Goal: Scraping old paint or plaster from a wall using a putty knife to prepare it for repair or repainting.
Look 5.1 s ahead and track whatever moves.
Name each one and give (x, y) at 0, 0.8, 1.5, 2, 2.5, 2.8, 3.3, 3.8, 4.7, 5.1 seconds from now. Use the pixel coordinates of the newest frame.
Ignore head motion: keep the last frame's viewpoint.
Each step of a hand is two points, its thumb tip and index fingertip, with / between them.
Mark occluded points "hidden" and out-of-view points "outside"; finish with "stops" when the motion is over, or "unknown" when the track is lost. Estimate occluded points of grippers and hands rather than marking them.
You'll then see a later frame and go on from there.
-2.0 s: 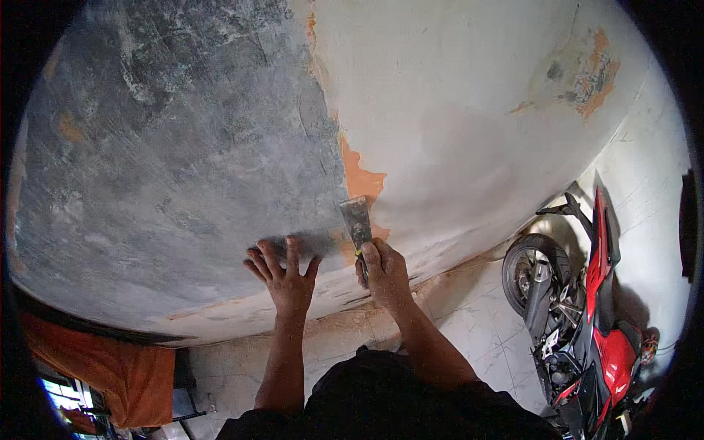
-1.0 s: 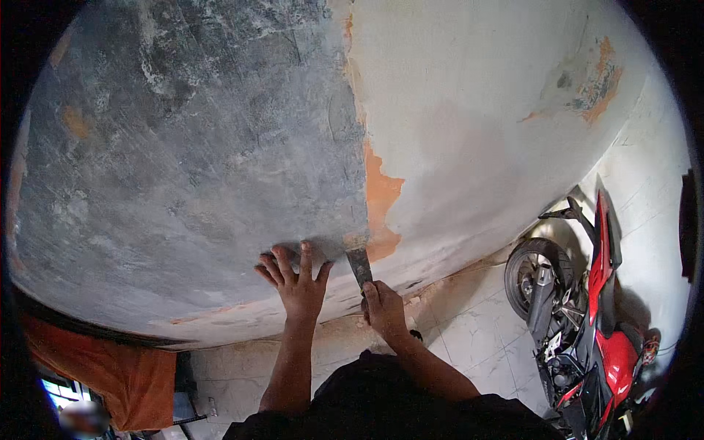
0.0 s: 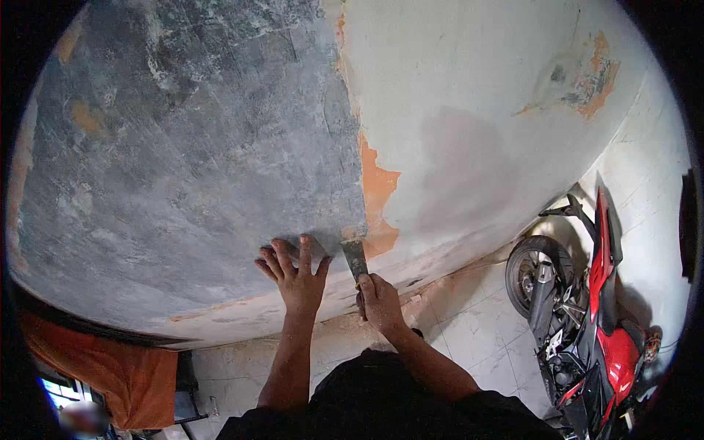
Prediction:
putty knife with black and yellow handle: (359, 271) (368, 263) (358, 250) (365, 269) (365, 270) (368, 270) (365, 259) (363, 261) (362, 262) (361, 254)
right hand: (362, 277)/(359, 294) (371, 269)/(370, 281) (364, 257)/(365, 270) (369, 273)/(369, 287) (368, 276)/(364, 290) (371, 274)/(368, 287) (368, 265)/(367, 279) (368, 270)/(366, 285) (366, 265)/(367, 277) (364, 264)/(361, 278)

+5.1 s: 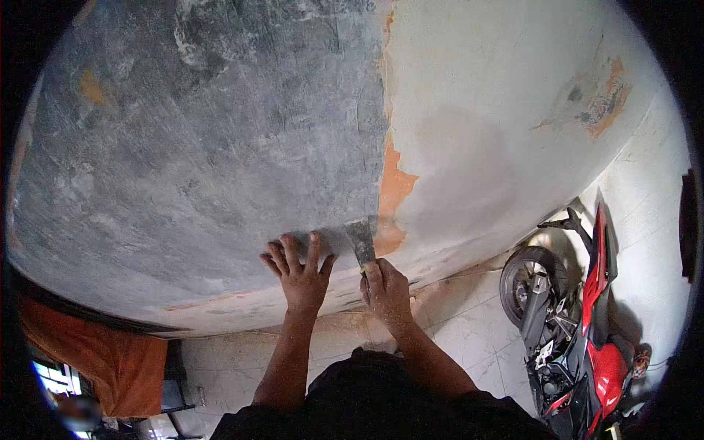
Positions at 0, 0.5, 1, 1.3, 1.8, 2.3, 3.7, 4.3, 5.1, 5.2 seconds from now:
putty knife with black and yellow handle: (365, 254) (364, 267) (365, 268) (364, 272) (361, 267) (367, 270) (368, 266) (369, 263) (373, 271) (373, 270)
right hand: (369, 265)/(364, 278) (370, 273)/(366, 283) (369, 273)/(366, 287) (367, 280)/(365, 293) (365, 276)/(364, 289) (370, 275)/(370, 289) (369, 273)/(363, 287) (372, 273)/(364, 288) (377, 278)/(373, 290) (379, 275)/(375, 288)

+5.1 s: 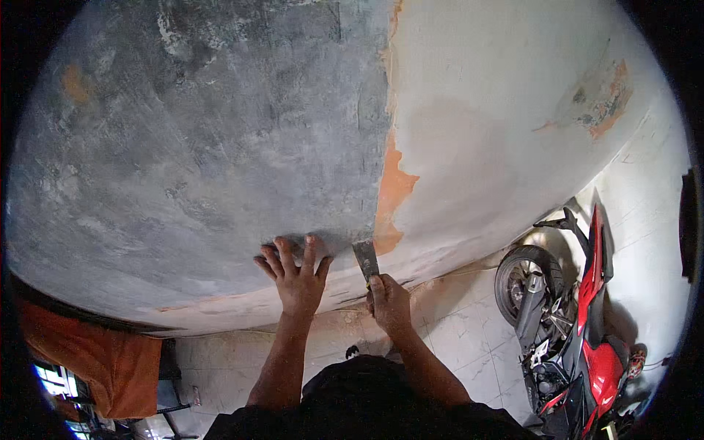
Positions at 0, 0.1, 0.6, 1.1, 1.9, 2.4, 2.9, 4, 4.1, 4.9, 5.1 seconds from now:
putty knife with black and yellow handle: (370, 271) (370, 269) (371, 266) (366, 258) (368, 262) (366, 269) (367, 267) (358, 255) (365, 266) (360, 255) (361, 263)
right hand: (374, 278)/(370, 290) (376, 275)/(372, 288) (374, 275)/(373, 288) (369, 266)/(366, 278) (373, 270)/(369, 284) (368, 274)/(363, 286) (371, 274)/(367, 286) (363, 264)/(361, 277) (369, 271)/(367, 283) (363, 265)/(357, 280) (363, 272)/(360, 286)

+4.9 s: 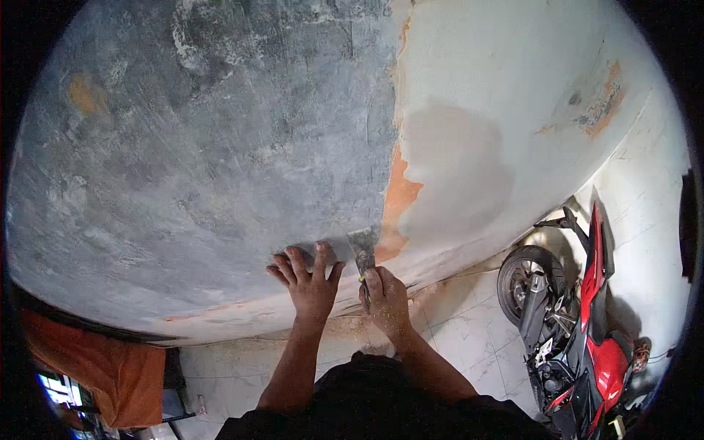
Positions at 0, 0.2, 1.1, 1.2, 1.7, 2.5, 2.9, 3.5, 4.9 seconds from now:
putty knife with black and yellow handle: (365, 263) (366, 271) (362, 266) (362, 262) (368, 270) (367, 274) (372, 276) (377, 275) (382, 249)
left hand: (340, 264)/(320, 244) (341, 265)/(321, 244) (339, 266)/(319, 246) (338, 264)/(318, 243) (343, 263)/(325, 243) (342, 264)/(323, 244) (343, 263)/(325, 243) (342, 263)/(323, 242) (362, 255)/(352, 234)
right hand: (368, 272)/(363, 287) (369, 279)/(366, 293) (368, 271)/(367, 288) (366, 270)/(363, 285) (371, 275)/(365, 287) (371, 277)/(360, 291) (374, 281)/(367, 295) (380, 280)/(376, 292) (386, 255)/(378, 273)

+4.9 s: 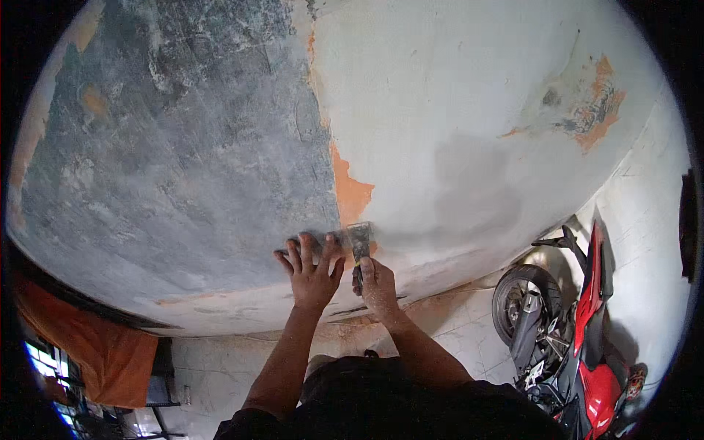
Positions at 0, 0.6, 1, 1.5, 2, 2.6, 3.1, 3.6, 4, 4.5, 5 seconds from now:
putty knife with black and yellow handle: (361, 253) (366, 275) (369, 273) (355, 258) (368, 276) (367, 257) (369, 265) (374, 259) (362, 270) (362, 262) (357, 260)
left hand: (340, 258)/(329, 235) (347, 266)/(340, 243) (346, 268)/(335, 244) (347, 268)/(328, 246) (339, 269)/(329, 249) (367, 271)/(361, 255) (372, 277)/(375, 286) (379, 270)/(384, 278) (367, 281)/(370, 290) (367, 274)/(370, 283) (361, 273)/(366, 281)
right hand: (363, 259)/(356, 277) (368, 276)/(364, 293) (371, 273)/(364, 290) (356, 264)/(353, 283) (370, 276)/(364, 294) (368, 261)/(368, 272) (398, 237)/(398, 211) (397, 215)/(391, 193) stops

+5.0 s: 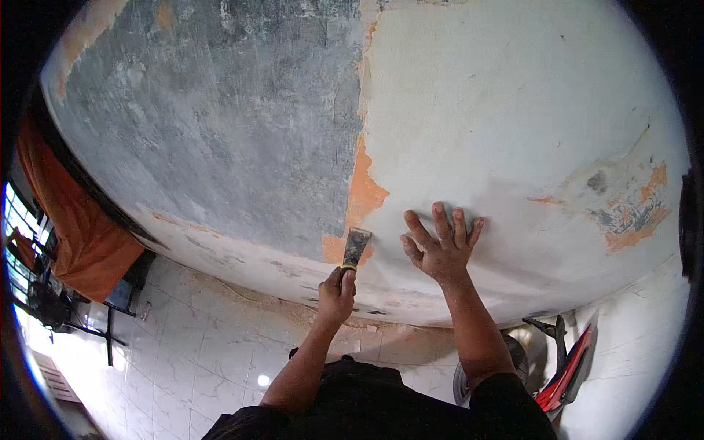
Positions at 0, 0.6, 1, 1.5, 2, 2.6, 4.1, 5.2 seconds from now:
putty knife with black and yellow handle: (351, 258) (337, 262) (340, 255) (351, 241) (350, 263) (359, 268) (355, 248) (351, 245)
left hand: (349, 272)/(351, 281) (336, 272)/(335, 281) (339, 267)/(335, 274) (348, 258)/(344, 269) (350, 272)/(351, 282) (361, 277)/(365, 290) (354, 261)/(357, 272) (355, 256)/(359, 267)

